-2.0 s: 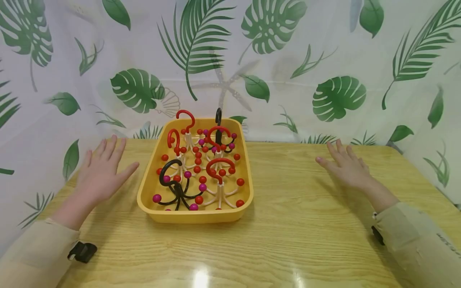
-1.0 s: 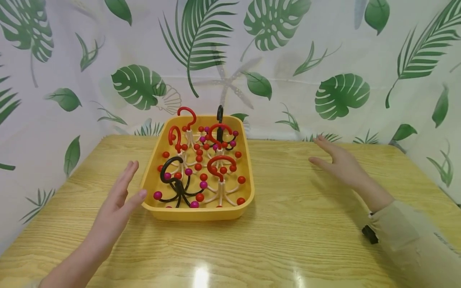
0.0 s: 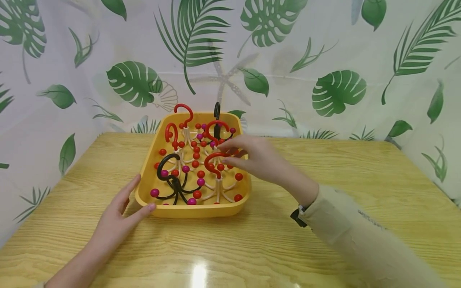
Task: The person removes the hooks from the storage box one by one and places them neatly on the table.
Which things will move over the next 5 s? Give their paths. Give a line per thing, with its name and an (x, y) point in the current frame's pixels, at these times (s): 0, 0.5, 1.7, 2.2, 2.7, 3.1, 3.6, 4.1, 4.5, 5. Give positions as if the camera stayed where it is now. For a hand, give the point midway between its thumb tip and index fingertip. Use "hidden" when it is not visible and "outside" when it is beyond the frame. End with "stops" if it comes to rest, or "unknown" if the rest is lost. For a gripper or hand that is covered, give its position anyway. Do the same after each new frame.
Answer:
red and cream multi-prong hook: (219, 182) (219, 180) (259, 133) (272, 127) (268, 130) (264, 133) stops
right hand: (228, 156) (226, 155) (269, 102) (279, 101) (276, 108) (274, 111) (274, 114) (274, 115) (267, 110) (205, 132)

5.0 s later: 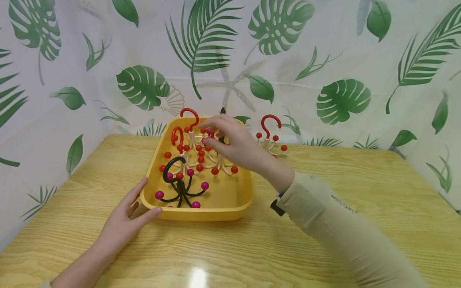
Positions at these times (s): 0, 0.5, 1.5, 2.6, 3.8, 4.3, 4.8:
black hook with magenta balls: (179, 184) (179, 184) (187, 170) (273, 141) (313, 135) (314, 137) (312, 141)
right hand: (211, 136) (188, 162) (195, 141) (281, 110) (320, 109) (321, 113) (321, 119)

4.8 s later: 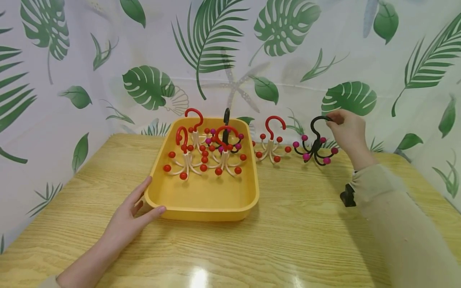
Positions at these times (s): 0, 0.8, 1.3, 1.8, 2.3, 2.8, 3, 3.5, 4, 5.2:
red and cream multi-prong hook: (225, 153) (225, 153) (225, 153) (225, 153) (225, 153) (225, 153) (225, 153) (225, 153) (227, 146) (282, 148)
right hand: (326, 121) (325, 125) (327, 126) (327, 127) (319, 119) (261, 123) (244, 129) (237, 133) (240, 125) (296, 123)

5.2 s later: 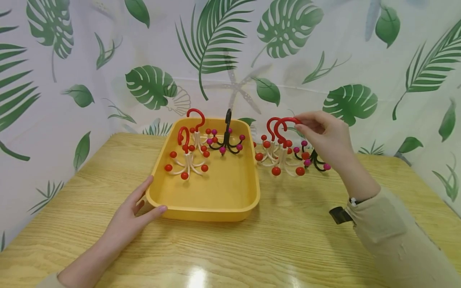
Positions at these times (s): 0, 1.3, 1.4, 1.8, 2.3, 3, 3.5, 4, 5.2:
red and cream multi-prong hook: (283, 150) (282, 163) (280, 164) stops
right hand: (297, 124) (293, 142) (292, 143) (291, 145) (293, 145) (294, 145) (294, 145) (286, 138) (208, 117)

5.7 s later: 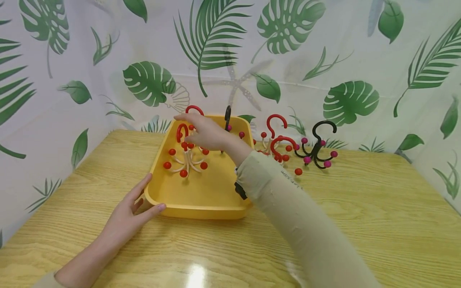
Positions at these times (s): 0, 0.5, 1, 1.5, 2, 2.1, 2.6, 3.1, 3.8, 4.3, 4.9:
red and cream multi-prong hook: (187, 152) (188, 153) (190, 159) (198, 153) (222, 159) (227, 161) (268, 166) (315, 164) (330, 164) (326, 168) (323, 170)
right hand: (191, 130) (193, 134) (197, 138) (207, 127) (231, 132) (236, 134) (282, 136) (326, 134) (339, 137) (334, 143) (332, 147)

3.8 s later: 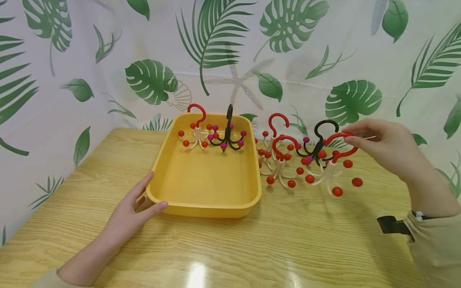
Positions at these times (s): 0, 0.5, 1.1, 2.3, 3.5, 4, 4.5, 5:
right hand: (341, 137) (337, 142) (334, 147) (337, 148) (327, 140) (289, 122) (252, 113) (236, 107)

